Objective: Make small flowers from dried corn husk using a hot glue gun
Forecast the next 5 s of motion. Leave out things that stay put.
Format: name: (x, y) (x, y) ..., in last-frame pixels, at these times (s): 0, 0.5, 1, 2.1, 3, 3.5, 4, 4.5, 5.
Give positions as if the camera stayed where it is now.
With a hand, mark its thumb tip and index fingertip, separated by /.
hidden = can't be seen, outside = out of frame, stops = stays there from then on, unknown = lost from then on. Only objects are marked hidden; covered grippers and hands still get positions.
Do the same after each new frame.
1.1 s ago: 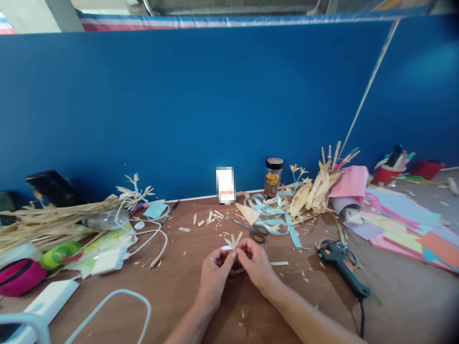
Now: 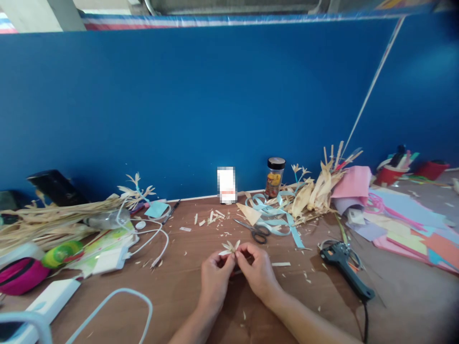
right hand: (239, 252)/(235, 256) (239, 253)/(235, 257) (238, 256)/(232, 255) (237, 257)/(228, 254) (239, 255)/(230, 254) (239, 252)/(231, 248) (238, 253)/(231, 251) (239, 248)/(235, 246) (237, 249)/(234, 252)

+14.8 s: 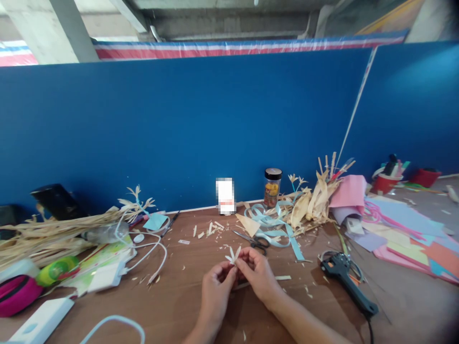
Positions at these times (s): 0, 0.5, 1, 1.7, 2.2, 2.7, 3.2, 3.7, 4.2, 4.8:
small corn husk flower: (234, 257) (235, 255) (233, 255) (230, 257) (228, 255) (228, 258) (227, 255) stops
black hot glue gun: (343, 275) (343, 275) (343, 275) (343, 275) (343, 275) (360, 272) (283, 265) (257, 267) (256, 274) (256, 276)
left hand: (238, 268)/(239, 265) (236, 267)/(240, 261) (236, 265)/(237, 263) (234, 267)/(235, 266) (232, 266)/(233, 267) (231, 266)/(233, 266) (229, 265)/(230, 263) (227, 263)/(231, 268) stops
right hand: (238, 259)/(238, 259) (238, 258)/(239, 257) (240, 258)/(239, 253) (327, 303)/(316, 289) (339, 288)/(342, 275) (363, 291)/(367, 272) (282, 287)/(279, 282) (263, 279)/(263, 294) (261, 286)/(258, 293) (262, 289)/(258, 296)

